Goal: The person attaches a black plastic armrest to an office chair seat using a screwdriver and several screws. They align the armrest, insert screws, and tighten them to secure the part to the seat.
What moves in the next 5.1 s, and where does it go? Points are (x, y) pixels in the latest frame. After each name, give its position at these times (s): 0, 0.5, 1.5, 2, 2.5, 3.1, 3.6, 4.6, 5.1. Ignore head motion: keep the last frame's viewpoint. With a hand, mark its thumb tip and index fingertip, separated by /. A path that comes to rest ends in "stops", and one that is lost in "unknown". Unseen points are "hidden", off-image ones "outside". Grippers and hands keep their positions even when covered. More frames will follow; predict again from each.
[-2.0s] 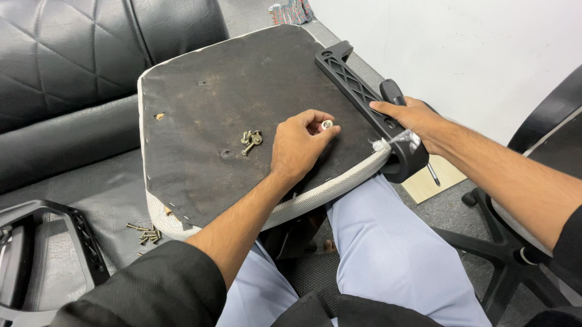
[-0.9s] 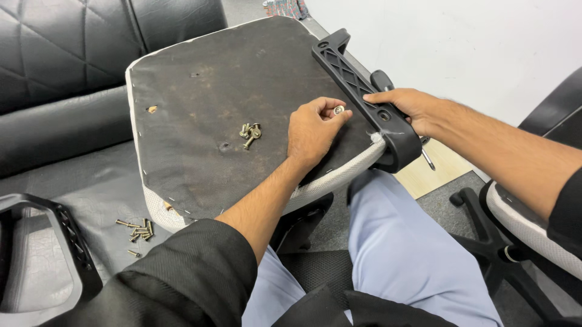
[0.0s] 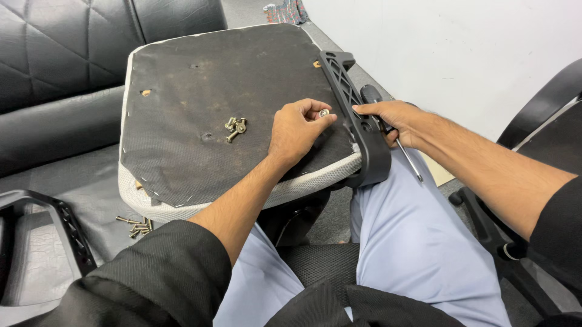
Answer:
black-handled screwdriver: (387, 125) (386, 122) (386, 119) stops
brass screw with washer: (324, 113) (345, 113) (356, 121) (357, 122) (359, 124) (359, 125) hidden hidden hidden
left hand: (332, 118)/(327, 113) (354, 117)/(351, 108) (360, 128)/(359, 116) (362, 130)/(359, 122) (361, 133)/(366, 123) (360, 131)/(364, 123) (365, 131)/(373, 123) (377, 135)/(363, 135) (375, 138)/(364, 136)
right hand: (356, 110)/(360, 123) (357, 115)/(369, 117) (358, 110)/(369, 112) (362, 108)/(372, 115) (358, 112)/(370, 116) (356, 114)/(368, 117) (357, 112)/(370, 115) (361, 112)/(371, 116) (355, 104)/(366, 110)

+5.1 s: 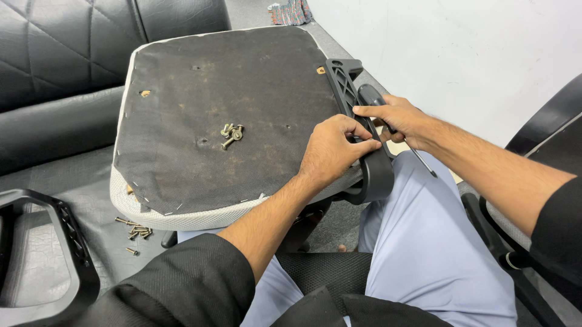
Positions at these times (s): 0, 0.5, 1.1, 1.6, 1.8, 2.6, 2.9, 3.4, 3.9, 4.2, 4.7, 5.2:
black plastic armrest: (356, 116) (355, 116) (351, 115) (349, 113) (349, 112) (348, 112) (347, 113) (345, 110) stops
black-handled screwdriver: (388, 123) (379, 115) (372, 114) (375, 119) stops
left hand: (377, 146)/(367, 144) (378, 144)/(368, 142) (377, 144)/(367, 143) (369, 142)/(375, 138) (374, 142)/(372, 127) (373, 144)/(376, 135) (375, 146)/(364, 137) (374, 146)/(361, 134) (373, 147)/(366, 144) (374, 146)/(369, 141) (371, 146)/(367, 139) (372, 146)/(373, 139)
right hand: (358, 110)/(369, 117) (351, 107)/(354, 104) (348, 111)/(347, 104) (354, 109)/(358, 113) stops

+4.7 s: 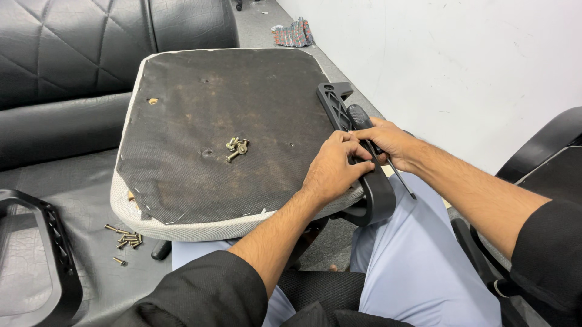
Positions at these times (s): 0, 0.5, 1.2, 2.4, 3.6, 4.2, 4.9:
black plastic armrest: (346, 128) (347, 128) (345, 128) (353, 141) stops
black-handled screwdriver: (373, 144) (374, 142) (372, 143) (372, 138) (417, 85) (414, 85) (419, 94)
left hand: (371, 167)/(366, 160) (372, 167)/(372, 160) (371, 160)/(368, 143) (370, 172)/(362, 188) (363, 170)/(354, 187) (364, 170)/(351, 188) (363, 171)/(348, 191)
right hand: (353, 134)/(354, 136) (354, 135)/(358, 137) (352, 133)/(354, 135) (347, 130)/(351, 131) (411, 80)/(418, 66) (409, 84)/(417, 62) (412, 95)/(420, 70)

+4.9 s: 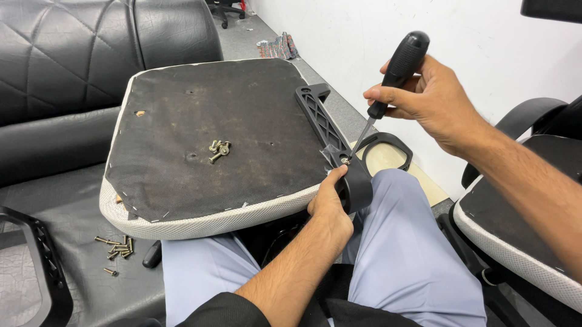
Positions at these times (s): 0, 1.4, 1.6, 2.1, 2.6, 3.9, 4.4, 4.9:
black-handled screwdriver: (386, 93) (363, 92) (367, 94) (367, 91) (386, 67) (362, 148) stops
left hand: (345, 169)/(335, 190) (346, 169)/(337, 187) (345, 169)/(337, 187) (345, 169)/(337, 186) (346, 169)/(338, 185) (241, 132)/(238, 125) (204, 136)/(207, 138) (202, 145)/(209, 140)
right hand: (378, 93)/(386, 71) (361, 111)/(355, 95) (361, 114)/(367, 100) (363, 110)/(366, 96) (385, 73)/(383, 64) (333, 135)/(339, 144) stops

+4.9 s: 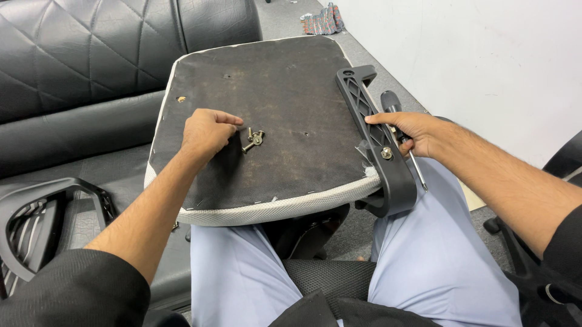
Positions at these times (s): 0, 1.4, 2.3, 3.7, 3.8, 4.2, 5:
brass screw: (242, 128) (263, 121) (342, 67) (342, 69) (340, 68) (345, 69) (348, 70)
left hand: (234, 130)/(241, 124) (258, 121)/(259, 117) (334, 70)/(338, 62) (338, 72)/(339, 68) (338, 70)/(339, 67) (342, 68)/(342, 65) (348, 66)/(344, 61)

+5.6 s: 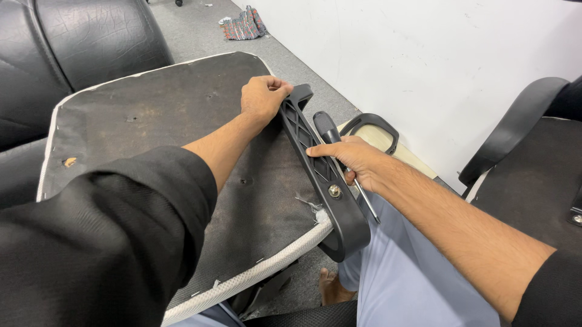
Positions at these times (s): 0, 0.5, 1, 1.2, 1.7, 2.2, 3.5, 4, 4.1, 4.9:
brass screw: (286, 93) (287, 92) (276, 86) (272, 84) (270, 83) hidden hidden (283, 98) stops
left hand: (285, 90)/(286, 90) (283, 89)/(281, 87) (269, 80)/(268, 83) (265, 80)/(267, 81) (261, 75)/(265, 77) (266, 87)/(269, 93) (261, 73)/(267, 79) (277, 98)/(272, 96) stops

